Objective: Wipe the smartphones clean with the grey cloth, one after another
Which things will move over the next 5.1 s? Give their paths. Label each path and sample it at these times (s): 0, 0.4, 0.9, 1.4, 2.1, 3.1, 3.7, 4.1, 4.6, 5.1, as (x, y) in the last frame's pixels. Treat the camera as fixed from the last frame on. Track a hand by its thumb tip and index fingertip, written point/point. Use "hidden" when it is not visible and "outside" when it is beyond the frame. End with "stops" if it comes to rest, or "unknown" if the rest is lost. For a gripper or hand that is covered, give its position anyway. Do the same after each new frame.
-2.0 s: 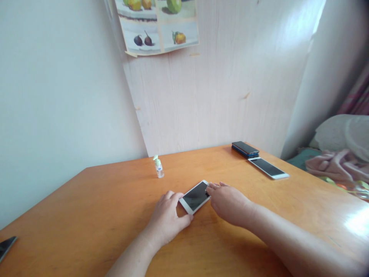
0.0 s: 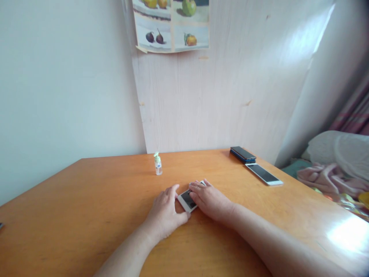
small grey cloth: (192, 189) (182, 199) (182, 198) (184, 198) (203, 191) (200, 194) (202, 188) (183, 195) (193, 187) (192, 191)
left hand: (186, 213)/(179, 187) (184, 212)/(179, 187) (185, 213)/(179, 187) (186, 213)/(182, 193) (188, 215)/(185, 199) (189, 216)/(185, 199) (189, 216)/(183, 195) (190, 214)/(182, 189) (190, 215)/(180, 185) (190, 214)/(183, 192)
right hand: (192, 195)/(188, 196) (186, 208)/(178, 206) (189, 209)/(179, 204) (192, 214)/(181, 205) (209, 207)/(201, 202) (208, 210)/(199, 205) (207, 199)/(198, 196) (190, 207)/(183, 199) (197, 196)/(192, 189) (200, 202)/(190, 197)

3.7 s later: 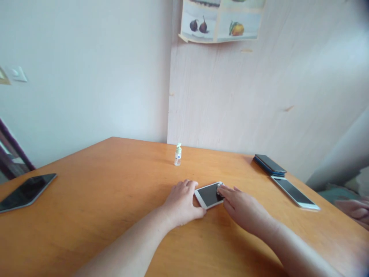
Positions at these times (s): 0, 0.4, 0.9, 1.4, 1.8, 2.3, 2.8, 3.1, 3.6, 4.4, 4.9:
small grey cloth: (220, 188) (200, 190) (210, 184) (209, 188) (231, 181) (228, 179) (222, 177) (203, 188) (207, 185) (228, 176) (226, 177)
left hand: (203, 211)/(200, 190) (204, 210)/(199, 183) (205, 211)/(198, 179) (204, 210)/(200, 187) (206, 203)/(199, 200) (206, 192)/(201, 201) (203, 194)/(201, 200) (204, 193)/(205, 199) (205, 194)/(205, 200) (205, 195)/(203, 202) (204, 195)/(203, 202)
right hand: (224, 201)/(214, 195) (207, 203)/(199, 193) (214, 194)/(209, 186) (216, 201)/(206, 193) (235, 181)/(231, 178) (232, 180)/(228, 177) (224, 179)/(221, 177) (209, 191)/(203, 187) (213, 187)/(209, 186) (227, 176)/(226, 179) (227, 177)/(225, 180)

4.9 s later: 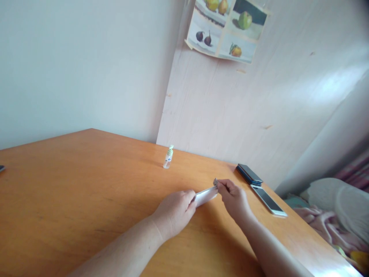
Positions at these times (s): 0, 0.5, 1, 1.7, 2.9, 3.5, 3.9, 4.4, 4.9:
white smartphone: (205, 196) (204, 197) (203, 197) (205, 196) (205, 197) (202, 196) (199, 195) (200, 201) (200, 202)
small grey cloth: (216, 183) (210, 185) (206, 187) (220, 182) (213, 184) (216, 185) (210, 188) (209, 190) (207, 192)
left hand: (195, 201)/(192, 209) (196, 201)/(192, 209) (196, 201)/(194, 209) (195, 202)/(192, 210) (197, 201)/(193, 209) (189, 198)/(189, 197) (194, 206)/(187, 192) (192, 219)/(184, 204) (192, 221)/(187, 199)
right hand: (217, 184)/(214, 186) (213, 186)/(210, 188) (210, 189)/(206, 190) (220, 183)/(217, 185) (216, 187)/(212, 186) (219, 184)/(216, 186) (213, 189)/(210, 191) (214, 191)/(209, 192) (214, 194)/(206, 192)

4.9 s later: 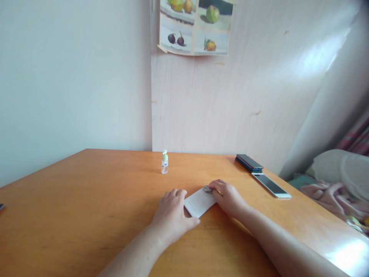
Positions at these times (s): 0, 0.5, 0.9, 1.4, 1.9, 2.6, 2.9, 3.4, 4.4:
small grey cloth: (208, 189) (191, 200) (192, 195) (194, 195) (202, 193) (196, 203) (203, 199) (206, 197) (208, 197)
left hand: (196, 221)/(188, 200) (193, 217)/(188, 200) (197, 219)/(191, 197) (197, 220)/(191, 196) (199, 220)/(191, 202) (198, 217)/(190, 205) (198, 218)/(190, 203) (193, 217)/(191, 204) (187, 212)/(191, 206)
right hand: (215, 191)/(207, 189) (199, 213)/(188, 201) (195, 213)/(189, 198) (196, 214)/(189, 197) (201, 215)/(197, 195) (202, 221)/(195, 201) (204, 219)/(200, 200) (205, 220)/(202, 199) (210, 217)/(206, 198)

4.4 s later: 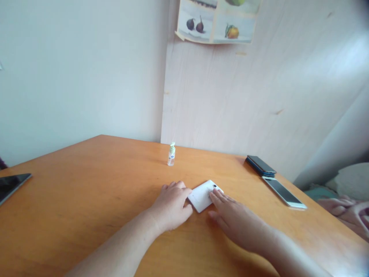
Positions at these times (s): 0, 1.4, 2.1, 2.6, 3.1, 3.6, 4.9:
small grey cloth: (212, 194) (210, 183) (191, 192) (191, 192) (197, 195) (203, 196) (206, 183)
left hand: (189, 205)/(193, 200) (200, 212)/(192, 197) (197, 208)/(190, 178) (197, 209)/(190, 179) (197, 208)/(191, 183) (196, 209)/(192, 187) (193, 208)/(190, 186)
right hand: (212, 213)/(209, 194) (210, 194)/(207, 185) (197, 203)/(190, 192) (198, 204)/(192, 192) (202, 210)/(197, 195) (206, 214)/(202, 197) (206, 194)/(201, 184)

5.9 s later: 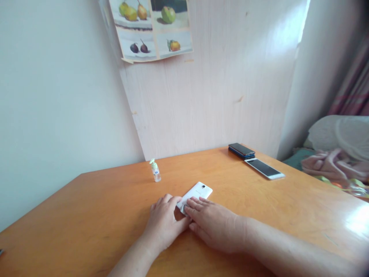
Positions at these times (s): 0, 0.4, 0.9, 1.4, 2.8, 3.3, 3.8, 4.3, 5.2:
small grey cloth: (186, 207) (192, 200) (206, 186) (206, 175) (201, 175) (203, 177) (192, 185) (184, 195) (202, 179)
left hand: (189, 216)/(184, 205) (188, 217)/(184, 204) (187, 216)/(185, 202) (184, 203)/(186, 205) stops
right hand: (193, 221)/(185, 209) (197, 216)/(191, 202) (210, 186)/(206, 188) (209, 175)/(206, 174) (204, 180)/(201, 181) (203, 180)/(201, 178) (197, 190)/(192, 194) (192, 200)/(179, 194) (206, 187)/(197, 177)

